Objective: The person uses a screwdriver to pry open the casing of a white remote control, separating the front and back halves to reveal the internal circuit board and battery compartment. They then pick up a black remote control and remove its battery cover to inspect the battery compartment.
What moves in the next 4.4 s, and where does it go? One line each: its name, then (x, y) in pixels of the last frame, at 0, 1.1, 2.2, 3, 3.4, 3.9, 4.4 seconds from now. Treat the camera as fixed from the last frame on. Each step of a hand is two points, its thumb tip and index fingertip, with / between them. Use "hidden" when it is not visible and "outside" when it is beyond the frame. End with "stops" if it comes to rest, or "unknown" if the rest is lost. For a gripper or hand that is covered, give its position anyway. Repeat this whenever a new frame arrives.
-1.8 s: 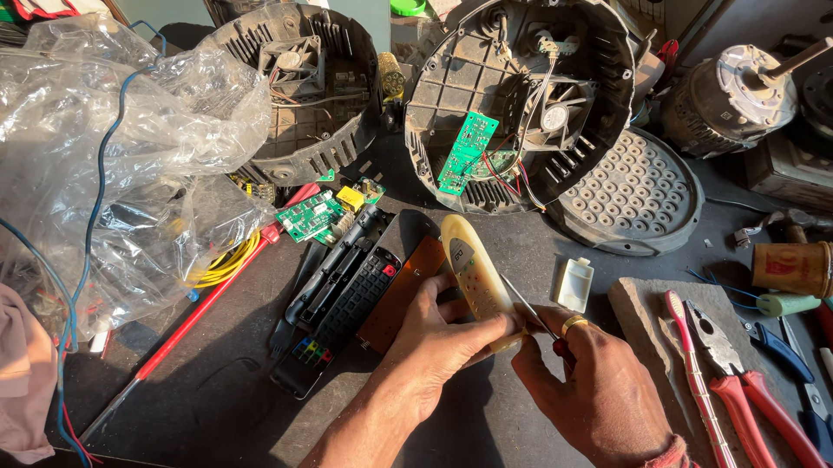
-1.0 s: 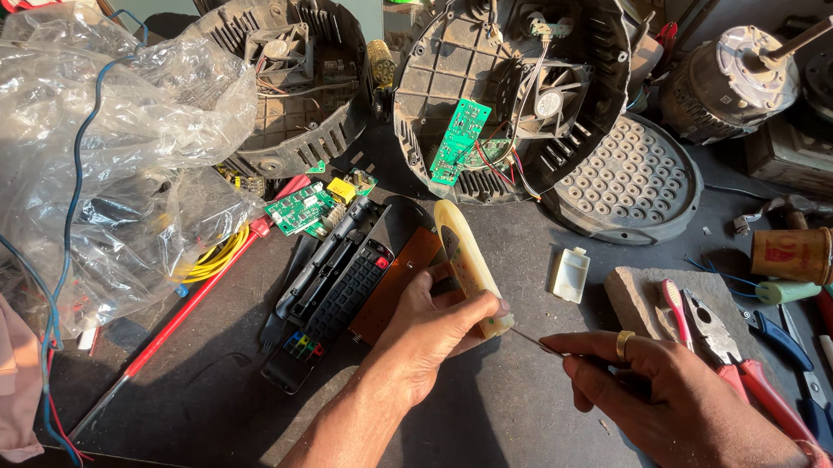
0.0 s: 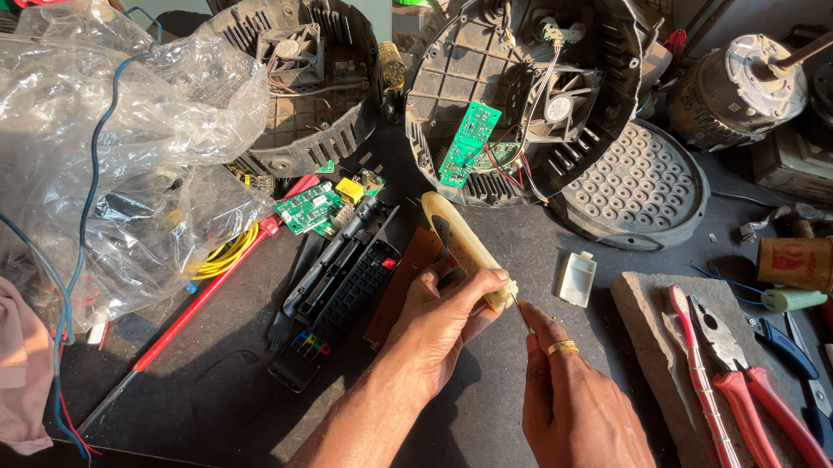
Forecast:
red-handled screwdriver: (528, 326) (521, 319) (548, 325) (531, 329) (540, 339) (635, 279) (601, 291)
white remote front casing: (459, 251) (456, 251) (477, 257) (473, 254) (481, 251) (529, 302) (501, 330)
white remote back casing with green circuit board: (475, 250) (472, 249) (493, 255) (489, 253) (496, 250) (544, 310) (516, 336)
left hand: (501, 279)/(464, 267) (498, 284)/(469, 269) (510, 308)/(456, 272) (521, 311)/(460, 270) (518, 310)/(465, 268) (507, 380)/(505, 301) (533, 346)/(507, 296)
right hand: (528, 349)/(528, 303) (541, 331)/(516, 324) (564, 347)/(552, 330) (549, 364)/(541, 339) (561, 348)/(545, 350) (601, 284)/(593, 238) (581, 302)/(553, 274)

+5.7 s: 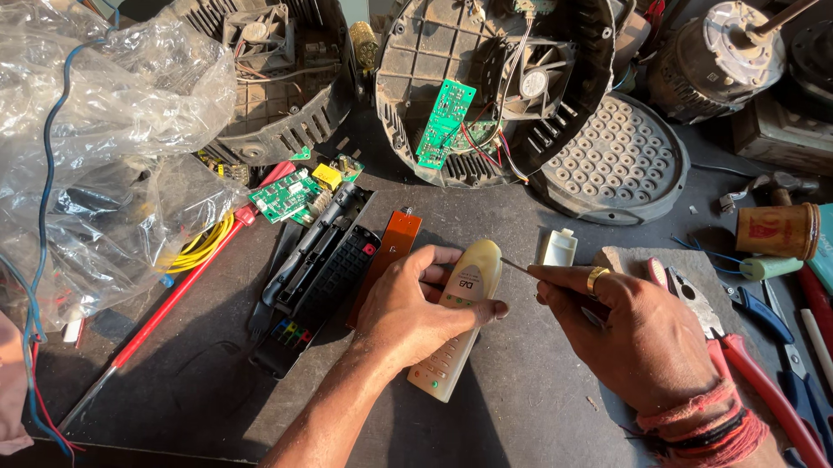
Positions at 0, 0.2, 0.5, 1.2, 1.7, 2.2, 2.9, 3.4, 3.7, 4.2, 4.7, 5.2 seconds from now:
red-handled screwdriver: (536, 276) (536, 278) (526, 279) (522, 300) (525, 301) (521, 285) (498, 318) (484, 326) (486, 336) (525, 338) (566, 340) (566, 340)
white remote front casing: (458, 316) (457, 318) (457, 322) (462, 311) (475, 295) (468, 280) (461, 281) (467, 280) (458, 268) (449, 263) (430, 255) (424, 252)
white remote back casing with green circuit board: (471, 325) (469, 329) (470, 336) (468, 322) (481, 303) (483, 289) (468, 293) (477, 292) (484, 293) (463, 312) stops
left hand: (505, 317)/(456, 268) (504, 323)/(459, 267) (506, 326)/(456, 263) (498, 311)/(463, 264) (499, 328)/(470, 252) (490, 304)/(459, 253) (485, 293)/(453, 254) (482, 307)/(455, 253) (491, 286)/(452, 245) (467, 250)/(471, 261) (418, 226)/(445, 234) (409, 220)/(445, 228)
right hand: (543, 298)/(536, 266) (545, 297)/(545, 274) (538, 289)/(529, 275) (536, 318)/(527, 297) (529, 310)/(526, 293) (537, 306)/(535, 281) (520, 341)/(508, 318) (503, 349)/(498, 336) (493, 345)/(491, 341) (542, 314)/(554, 323) (522, 320)/(508, 275) (486, 316)/(472, 295)

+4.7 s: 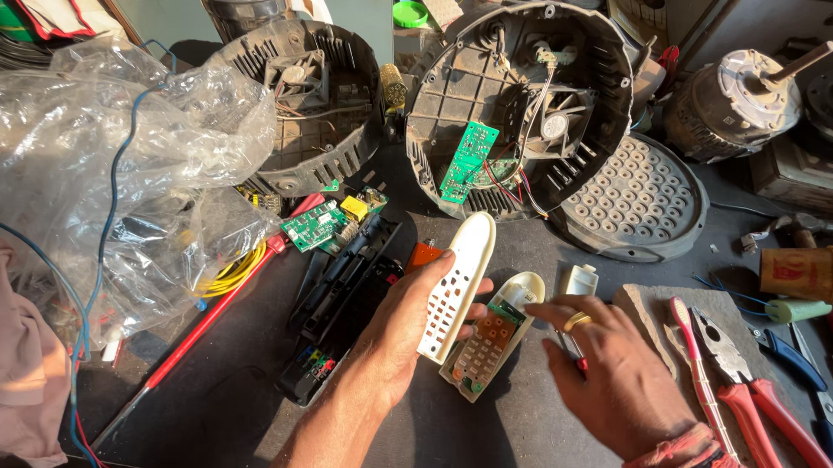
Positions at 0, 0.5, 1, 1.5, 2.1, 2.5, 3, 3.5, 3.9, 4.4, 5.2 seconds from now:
white remote front casing: (456, 286) (450, 283) (491, 332) (496, 350) (501, 344) (540, 323) (534, 298) (569, 273) (560, 273) (552, 267) (552, 267)
white remote back casing with green circuit board: (493, 337) (493, 337) (493, 337) (493, 337) (493, 337) (493, 337) (493, 337) (496, 336) (485, 332) (486, 317) (483, 306)
white and orange rubber keypad: (484, 347) (480, 345) (498, 345) (475, 355) (485, 348) (524, 324) (518, 288) (557, 256) (551, 256) stops
left hand: (445, 258)/(470, 266) (437, 253)/(470, 260) (460, 261)/(514, 320) (438, 246)/(523, 328) (442, 245)/(509, 327) (477, 266)/(499, 341) (474, 277)/(480, 277) (516, 402)/(465, 311) (469, 384)/(449, 315) (482, 349)/(464, 305) (446, 266)/(449, 278)
right hand: (544, 352)/(530, 307) (509, 347)/(495, 326) (532, 345)/(514, 325) (493, 346)/(485, 314) (484, 352)/(487, 300) (519, 330)/(529, 286) (566, 301)/(566, 304) (591, 282)/(599, 259) (573, 297)/(577, 269) (543, 317)/(538, 271) (556, 301)/(541, 330)

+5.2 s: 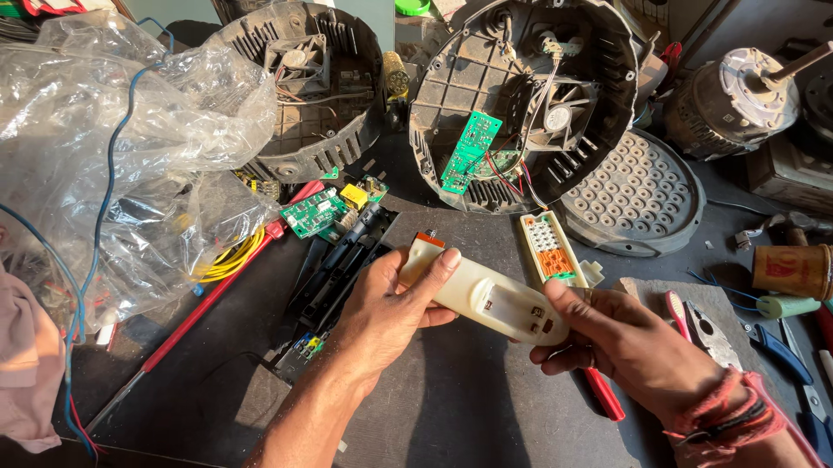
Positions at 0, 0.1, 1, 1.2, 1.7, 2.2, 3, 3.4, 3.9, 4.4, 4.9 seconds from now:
white remote back casing with green circuit board: (485, 296) (485, 293) (465, 282) (474, 274) (479, 268) (474, 271) (524, 357) stops
small metal battery contact: (538, 321) (537, 318) hidden hidden (540, 292) (566, 286) (544, 296) hidden hidden hidden (537, 279)
black remote back casing: (341, 265) (341, 265) (341, 265) (341, 265) (341, 265) (341, 265) (341, 265) (341, 265) (346, 254) (357, 243) (472, 256)
left hand: (449, 255)/(450, 269) (446, 252)/(448, 263) (436, 253)/(432, 238) (443, 259)/(452, 237) (459, 257)/(465, 223) (479, 262)/(481, 242) (500, 331)/(476, 286) (427, 260)/(422, 250) (348, 309)/(307, 260) (346, 299)/(316, 258) (439, 255)/(459, 276)
right hand: (557, 293)/(540, 323) (570, 284)/(540, 320) (547, 325)/(541, 301) (547, 326)/(544, 281) (548, 305)/(550, 295) (578, 289)/(571, 293) (579, 292)/(559, 290) (575, 286)/(563, 295) (556, 303)/(548, 311) (547, 305)/(540, 307) (570, 293)/(550, 275)

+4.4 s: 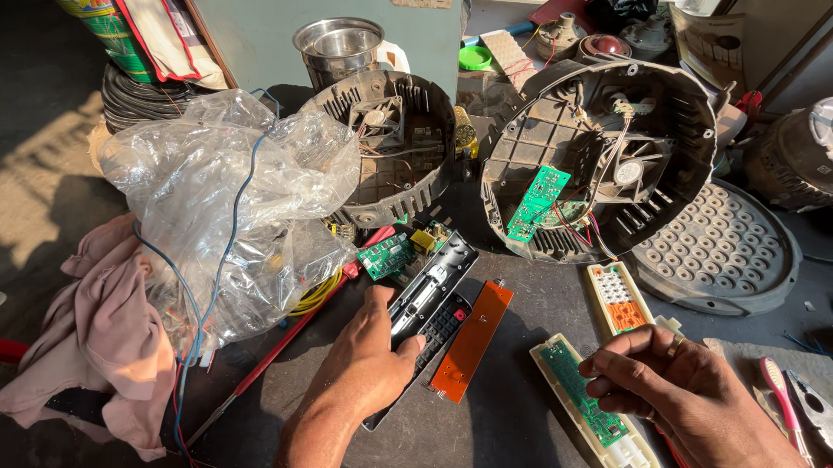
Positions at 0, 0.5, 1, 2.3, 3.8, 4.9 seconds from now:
small metal battery contact: hidden (607, 334) (598, 334) (624, 329) hidden hidden
black remote back casing: (427, 290) (542, 311) (552, 316) (567, 319) (431, 270) (443, 283)
orange circuit board: (471, 341) (471, 341) (471, 341) (471, 341) (471, 341) (489, 331)
left hand: (416, 343)/(388, 302) (508, 308)/(527, 327) (512, 310)/(555, 335) (589, 408)/(535, 327) (403, 245)/(472, 270) (415, 262)/(482, 266)
right hand: (618, 360)/(610, 361) (644, 351)/(621, 331) (625, 354)/(601, 340) (658, 337)/(636, 333) (616, 375)/(618, 360) (486, 361)/(516, 309)

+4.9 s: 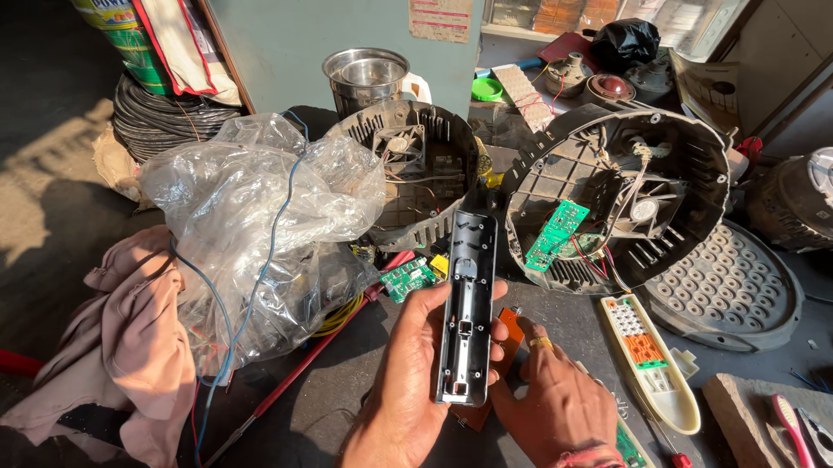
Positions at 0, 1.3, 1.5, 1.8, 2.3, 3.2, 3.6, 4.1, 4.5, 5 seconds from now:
black remote back casing: (467, 308) (529, 350) (538, 363) (556, 372) (558, 373) (578, 378) stops
orange circuit board: (501, 354) (620, 384) (643, 383) (662, 386) (622, 390) (615, 387) (615, 385) (618, 383) (618, 371) (616, 375)
left hand: (438, 285)/(502, 290) (505, 324)/(553, 339) (518, 339)/(562, 351) (543, 352)/(574, 370) (545, 356)/(581, 378) (564, 364)/(599, 372) (568, 364)/(604, 377) (562, 361)/(600, 373) (563, 366)/(596, 375) (572, 371)/(602, 365)
right hand: (498, 384)/(528, 333) (626, 380)/(599, 346) (655, 363)/(622, 345) (682, 365)/(625, 336) (615, 378)/(600, 354) (604, 373)/(598, 349) (600, 370)/(603, 349) (604, 370)/(609, 348) (601, 374)/(605, 349) (602, 385)/(612, 347)

